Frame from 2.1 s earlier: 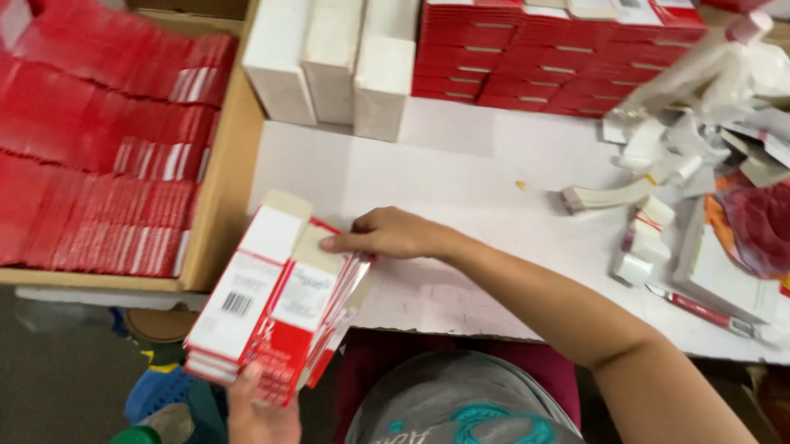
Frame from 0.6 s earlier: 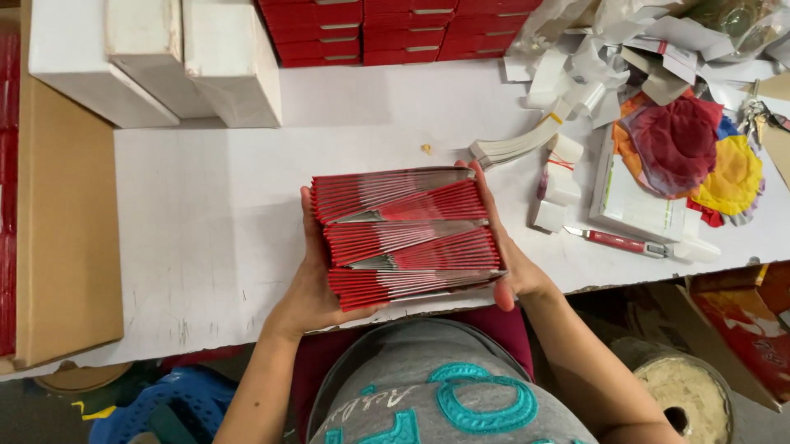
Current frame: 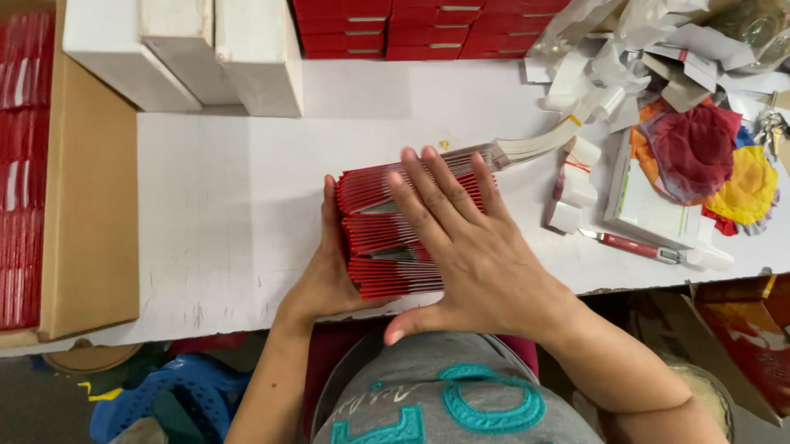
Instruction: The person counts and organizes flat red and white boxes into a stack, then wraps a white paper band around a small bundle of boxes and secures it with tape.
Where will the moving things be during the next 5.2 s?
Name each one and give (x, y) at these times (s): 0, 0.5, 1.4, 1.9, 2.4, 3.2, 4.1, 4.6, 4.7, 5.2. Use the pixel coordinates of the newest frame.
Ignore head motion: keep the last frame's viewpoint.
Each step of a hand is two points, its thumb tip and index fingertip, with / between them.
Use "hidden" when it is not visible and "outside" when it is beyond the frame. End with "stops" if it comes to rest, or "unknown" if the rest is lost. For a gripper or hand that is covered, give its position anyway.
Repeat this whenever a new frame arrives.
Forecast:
stack of flat red and white boxes: (401, 231) (410, 232) (422, 219) (422, 233) (421, 234) (427, 237) (414, 237) (417, 238) (420, 239) (423, 230)
a few flat red boxes: hidden hidden hidden hidden hidden hidden (361, 180) (353, 184) (349, 183) (614, 292)
left hand: (401, 299)/(320, 180) (402, 301)/(319, 185) (403, 291)/(321, 191) (405, 295)/(331, 185) (407, 296)/(331, 186) (404, 297)/(333, 187) (399, 304)/(314, 187) (398, 301)/(321, 190) (398, 300)/(333, 192) (400, 281)/(343, 194)
right hand: (390, 346)/(400, 180) (428, 313)/(412, 165) (544, 196)/(483, 146) (470, 236)/(432, 188) (519, 250)/(439, 239) (401, 221)/(396, 199) (356, 180)/(341, 181) (349, 184)/(314, 169) (347, 192)/(303, 168) (570, 253)/(606, 214)

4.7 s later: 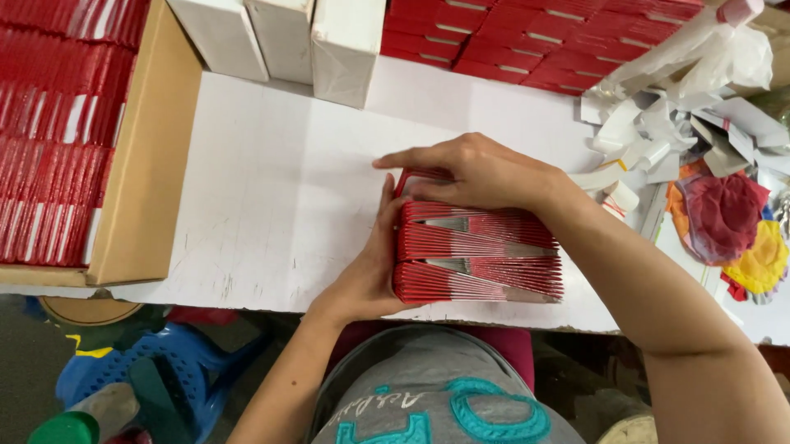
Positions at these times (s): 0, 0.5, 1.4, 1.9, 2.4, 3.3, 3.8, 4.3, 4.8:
a few flat red boxes: (420, 185) (706, 329) hidden hidden hidden hidden hidden hidden hidden
left hand: (440, 306)/(400, 191) (442, 289)/(405, 195) (428, 302)/(385, 187) (424, 300)/(389, 210) (460, 316)/(391, 206) (456, 305)/(386, 189) (450, 316)/(394, 193) (446, 305)/(404, 198) (464, 315)/(445, 229)
right hand: (416, 194)/(377, 162) (661, 286)/(708, 256) (561, 305)/(591, 198) (623, 256)/(547, 171) (621, 244)/(561, 168) (604, 253)/(542, 191) (618, 276)/(570, 182) (489, 288)/(494, 209) (483, 283)/(476, 235)

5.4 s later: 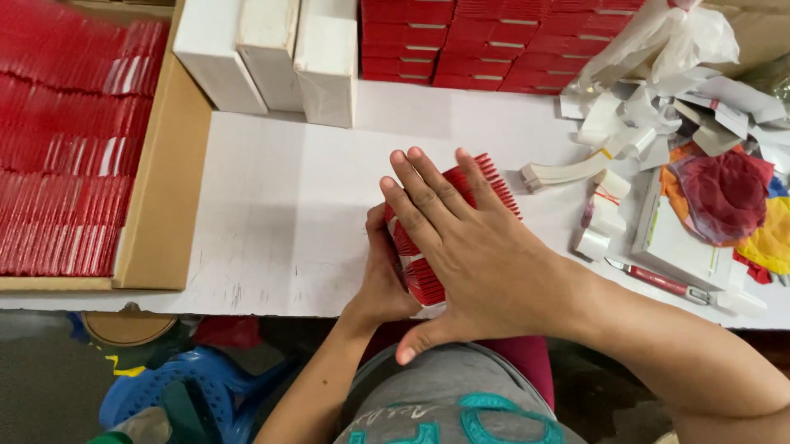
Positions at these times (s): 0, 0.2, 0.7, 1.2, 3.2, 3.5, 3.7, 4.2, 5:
stack of flat red and white boxes: (451, 228) (448, 221) (386, 220) (376, 223) hidden (255, 203) (258, 222) (251, 223) (257, 215)
white paper band: hidden hidden hidden hidden outside outside (513, 178) (425, 215) (418, 207)
left hand: (454, 278)/(393, 198) (450, 289)/(395, 194) (407, 265)/(404, 177) (405, 267)/(401, 183) unknown
right hand: (398, 360)/(392, 174) (420, 299)/(397, 164) (438, 286)/(452, 152) (416, 283)/(428, 158) outside outside (508, 227)/(516, 217) (464, 252)/(425, 230) (409, 126)/(423, 97)

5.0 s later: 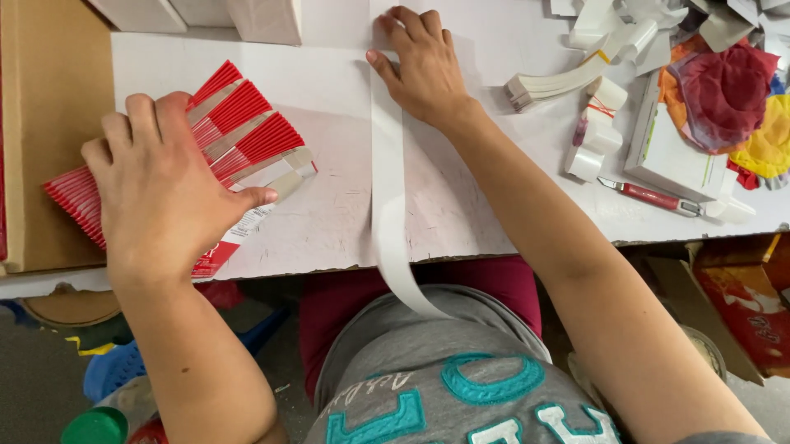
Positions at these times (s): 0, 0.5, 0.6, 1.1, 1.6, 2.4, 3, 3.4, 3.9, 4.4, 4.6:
stack of flat red and white boxes: (185, 173) (189, 170) (188, 170) (185, 172) (191, 173) (386, 165) (394, 172) (396, 170) (396, 121) (397, 108) (399, 113)
white paper band: (388, 154) (396, 144) (399, 145) (393, 149) (400, 150) (390, 241) stops
left hand: (274, 203)/(179, 108) (277, 203)/(181, 105) (276, 201)/(183, 105) (274, 200)/(181, 104) (273, 196)/(188, 108) (405, 233)/(420, 102) (358, 233)/(301, 120) (358, 232)/(301, 127) (348, 119)/(349, 117) (366, 104)/(331, 78) (369, 114)/(298, 11)
right hand: (371, 55)/(385, 17) (372, 40)/(390, 2) (370, 38)/(392, 1) (374, 33)/(399, 1) (378, 40)/(398, 15) (428, 218)/(459, 104) (428, 233)/(461, 120) (434, 230)/(467, 120) (449, 124)/(441, 99) (442, 99)/(439, 106) (440, 100)/(440, 109)

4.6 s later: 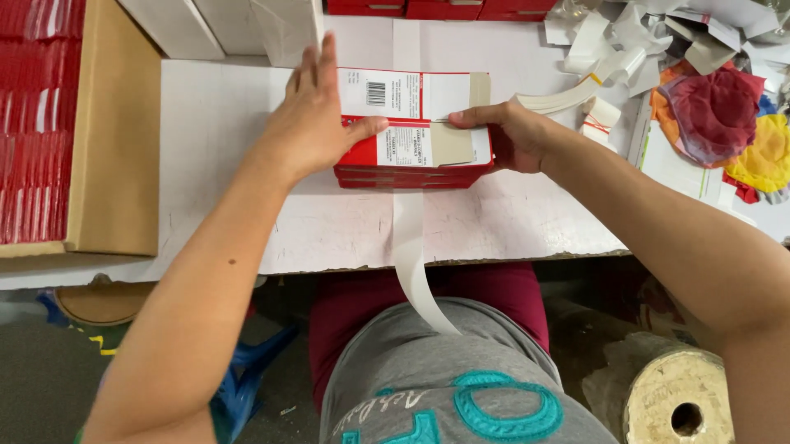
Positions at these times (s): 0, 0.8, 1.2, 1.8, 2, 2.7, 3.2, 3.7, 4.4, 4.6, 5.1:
stack of flat red and white boxes: (413, 127) (412, 125) (407, 120) (407, 130) (405, 129) (419, 141) (414, 127) (411, 125) (398, 120) (397, 119) (397, 130)
white paper band: (409, 205) (409, 205) (409, 205) (418, 156) (414, 148) (413, 131) (415, 125) (422, 137) (418, 127) (412, 126) (411, 144)
left hand: (387, 128)/(325, 38) (397, 86)/(388, 75) (389, 88)/(382, 79) (388, 93)/(384, 78) (390, 94)/(386, 69) (432, 88)/(408, 78) (428, 69)/(402, 73) (422, 72)/(398, 78) (411, 56)/(395, 54) (410, 59)/(400, 69) (403, 65)/(393, 74)
right hand: (452, 114)/(450, 125) (448, 110)/(452, 121) (449, 225)/(430, 183) (402, 145)/(412, 130) (400, 139)/(410, 112) (407, 141)/(450, 85) (435, 18)/(423, 18) (435, 164)/(377, 154) (422, 161)/(382, 158) (420, 157)/(377, 155) (409, 79)/(387, 41)

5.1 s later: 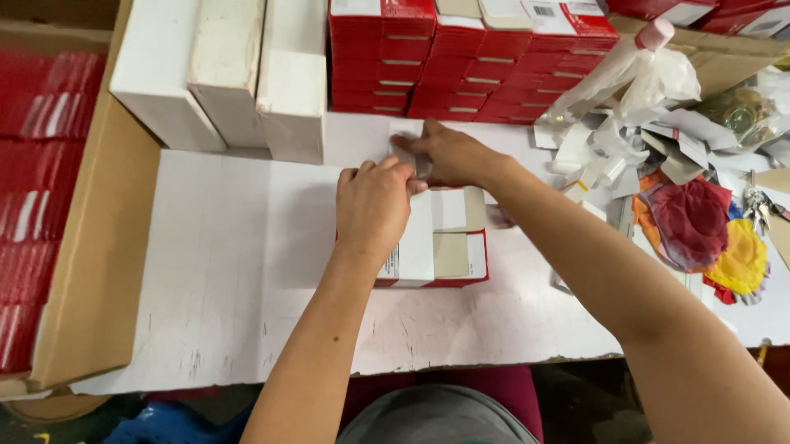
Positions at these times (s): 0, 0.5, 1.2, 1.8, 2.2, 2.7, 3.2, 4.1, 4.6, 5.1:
white paper band: (416, 224) (420, 221) (424, 206) (422, 224) (421, 234) (419, 235) (420, 235) stops
left hand: (422, 178)/(411, 183) (420, 173)/(393, 153) (438, 173)/(405, 176) (426, 185)/(432, 180) (430, 276)/(435, 223) (424, 288)/(431, 234) (422, 285)/(424, 239) (427, 284)/(430, 231) stops
right hand: (421, 177)/(402, 141) (417, 158)/(417, 98) (439, 184)/(452, 187) (439, 182)/(449, 179) (435, 179)/(449, 178) (506, 219)/(515, 208) (585, 255)/(586, 231) (572, 255)/(580, 226) (572, 257)/(581, 228) (571, 247)/(585, 225)

